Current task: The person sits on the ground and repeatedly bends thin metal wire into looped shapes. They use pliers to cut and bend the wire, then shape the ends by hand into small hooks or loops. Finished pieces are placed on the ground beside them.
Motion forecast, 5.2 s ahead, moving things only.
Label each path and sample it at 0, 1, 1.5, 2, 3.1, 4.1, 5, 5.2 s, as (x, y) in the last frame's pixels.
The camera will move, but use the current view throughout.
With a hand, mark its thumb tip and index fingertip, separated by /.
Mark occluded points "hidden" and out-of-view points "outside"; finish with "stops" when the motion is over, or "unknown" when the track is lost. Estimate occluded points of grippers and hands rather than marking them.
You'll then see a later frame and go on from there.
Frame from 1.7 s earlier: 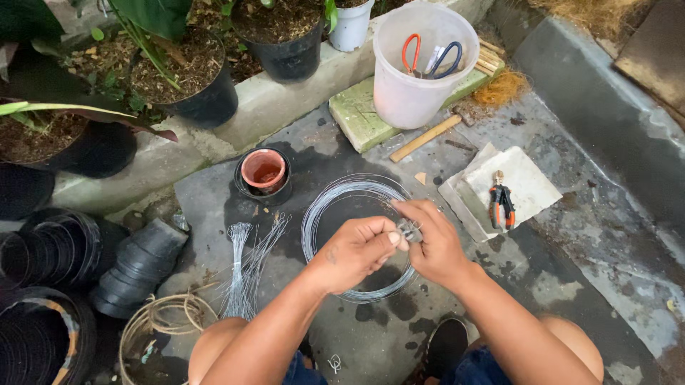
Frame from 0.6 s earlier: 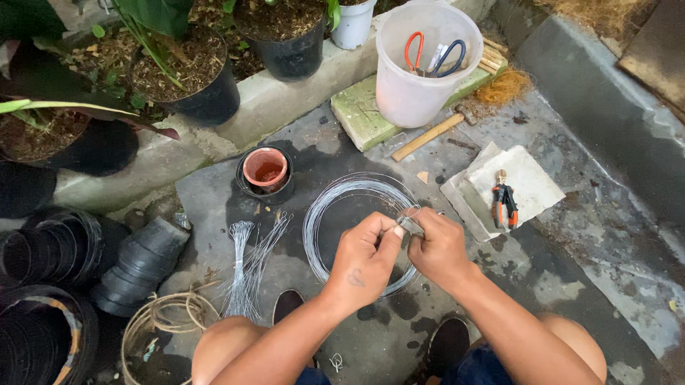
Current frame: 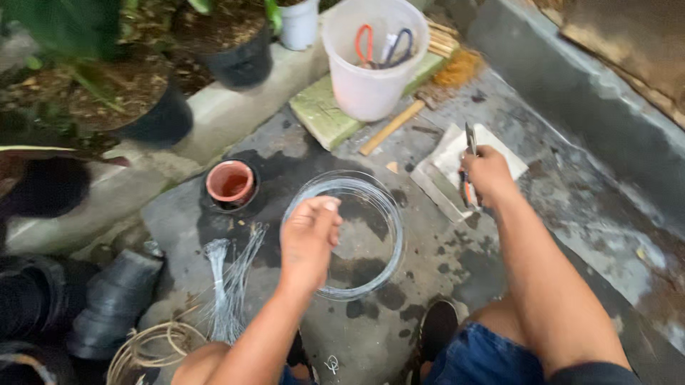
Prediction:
grey metal pliers: (471, 155) (484, 179) stops
orange and black wire cutters: (467, 187) (467, 187) (452, 173) (365, 229) (337, 271) stops
wire bunch with looped end: (327, 210) (282, 186) (300, 183) (280, 183) (245, 184) (252, 187) (245, 182) (247, 181)
left hand: (331, 209)/(336, 209) (278, 173)/(285, 172) (297, 175)/(303, 167) (272, 167)/(280, 165) (225, 175)/(239, 172) (234, 176)/(249, 175) (236, 177)/(252, 181) (236, 177)/(253, 181)
right hand: (463, 159)/(463, 159) (447, 171)/(469, 168) (440, 176)/(459, 180) (364, 247)/(358, 240) (339, 293)/(323, 269) (341, 290)/(323, 262) stops

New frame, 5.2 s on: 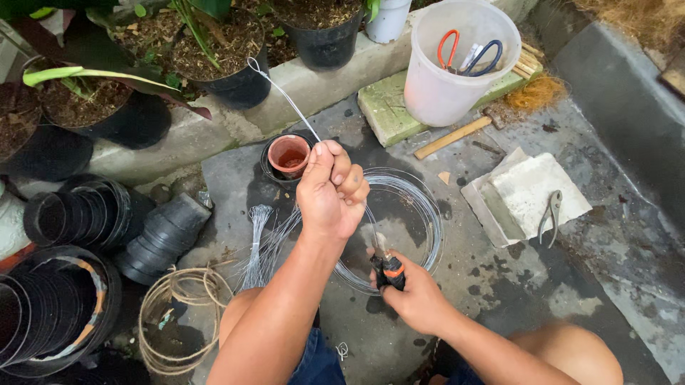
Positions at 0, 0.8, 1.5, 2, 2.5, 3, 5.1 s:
orange and black wire cutters: (387, 266) (389, 266) (390, 264) (479, 194) (530, 196) (532, 206) (532, 206)
wire bunch with looped end: (326, 152) (328, 152) (326, 154) (372, 174) (415, 190) (445, 207) (482, 209)
left hand: (317, 145)/(334, 153) (316, 144)/(333, 151) (315, 144)/(332, 151) (372, 179)/(381, 192) (410, 200)/(416, 209) (431, 222)/(436, 226) unknown
right hand: (388, 292)/(369, 254) (389, 291)/(371, 254) (392, 291)/(379, 279) (467, 197)/(478, 190) (514, 192)/(543, 198) (472, 196)/(458, 187) (503, 185)/(497, 191)

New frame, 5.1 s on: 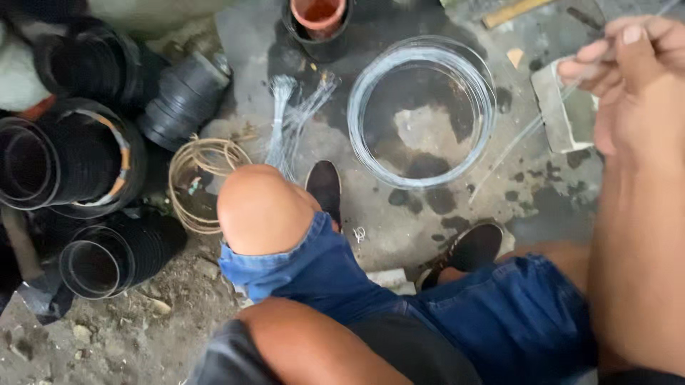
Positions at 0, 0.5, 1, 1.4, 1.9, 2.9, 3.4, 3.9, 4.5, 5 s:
wire bunch with looped end: (578, 83) (569, 83) (568, 63) (539, 75) (539, 100) (559, 95) (579, 83) (535, 75) (510, 69) (413, 51)
right hand: (629, 44)/(614, 54) (615, 48)/(602, 51) (587, 32)/(574, 37) (561, 64)/(540, 62) (579, 60)/(557, 65) (641, 40)/(615, 46) (663, 39)/(652, 36) (586, 41)/(578, 44) (531, 84)/(520, 84) (436, 132)/(430, 140)

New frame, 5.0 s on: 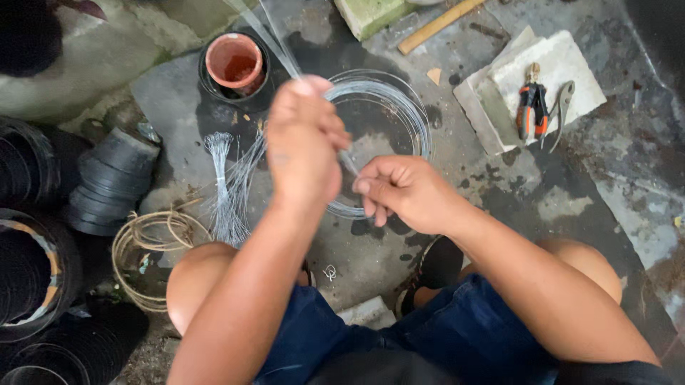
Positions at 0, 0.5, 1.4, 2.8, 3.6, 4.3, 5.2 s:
wire bunch with looped end: (321, 118) (159, 95) (152, 104) (184, 116) (197, 102) (201, 102) (363, 147)
long thin wire strand: hidden hidden hidden hidden (330, 187) (321, 188) (437, 164)
left hand: (306, 86)/(324, 90) (129, 67)/(148, 57) (84, 72)/(144, 105) (129, 47)/(165, 72) (161, 38)/(191, 58) (174, 45)/(204, 65) (386, 138)/(380, 133)
right hand: (363, 185)/(360, 193) (411, 133)/(407, 125) (402, 151)/(412, 153) (413, 157)/(424, 143) (317, 184)/(322, 180) (306, 186)/(307, 181) (439, 54)/(436, 32)

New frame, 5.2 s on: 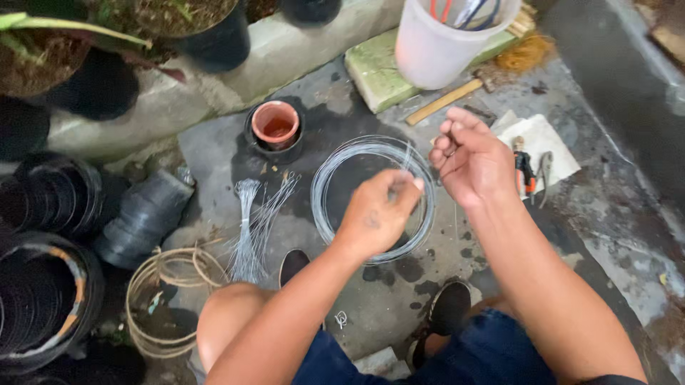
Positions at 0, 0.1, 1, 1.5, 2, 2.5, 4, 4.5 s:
wire bunch with looped end: (398, 190) (426, 195) (397, 191) (349, 172) (353, 152) (374, 157) (320, 167) (366, 192)
long thin wire strand: (454, 209) (451, 215) (442, 247) (440, 240) (409, 168) (428, 261) (334, 285) (449, 131)
left hand: (419, 183)/(410, 181) (443, 203)/(433, 194) (413, 200)/(416, 194) (302, 109)/(323, 99) (316, 115)/(327, 103) (379, 153)/(383, 157) (255, 97)/(263, 96) (339, 120)/(343, 120)
right hand: (454, 128)/(451, 113) (470, 126)/(468, 110) (437, 198)/(432, 168) (432, 172)/(440, 174) (394, 197)/(386, 196) (401, 199)/(394, 190) (393, 218)/(386, 207) (451, 153)/(447, 153)

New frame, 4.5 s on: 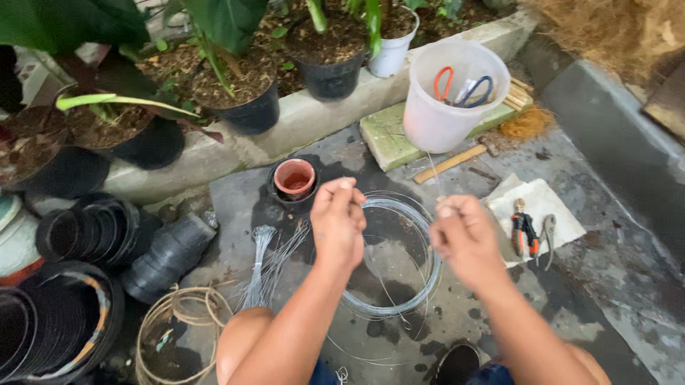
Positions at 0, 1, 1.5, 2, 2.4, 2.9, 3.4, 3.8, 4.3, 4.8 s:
wire bunch with looped end: (364, 246) (369, 240) (342, 230) (343, 232) (341, 223) (376, 229) (374, 235) (375, 234) (375, 238) (367, 236)
long thin wire strand: (439, 196) (374, 246) (362, 235) (353, 249) (375, 235) (385, 239) (382, 240) (383, 241) (381, 246) (372, 249)
left hand: (343, 183)/(346, 183) (342, 192)/(350, 194) (308, 173)/(315, 174) (294, 172)/(301, 173) (329, 178)/(337, 180) (364, 199)/(374, 201) (367, 202)/(380, 204) (369, 202)/(384, 205) (363, 197)/(374, 201) (347, 185)/(357, 188)
right hand: (441, 215)/(438, 215) (380, 261)/(378, 251) (378, 273)/(370, 276) (371, 281)/(365, 284) (395, 253)/(386, 247) (395, 261)/(386, 242) (391, 258)/(381, 242) (391, 257)/(380, 242) (386, 259)/(381, 250) (381, 258)/(371, 254)

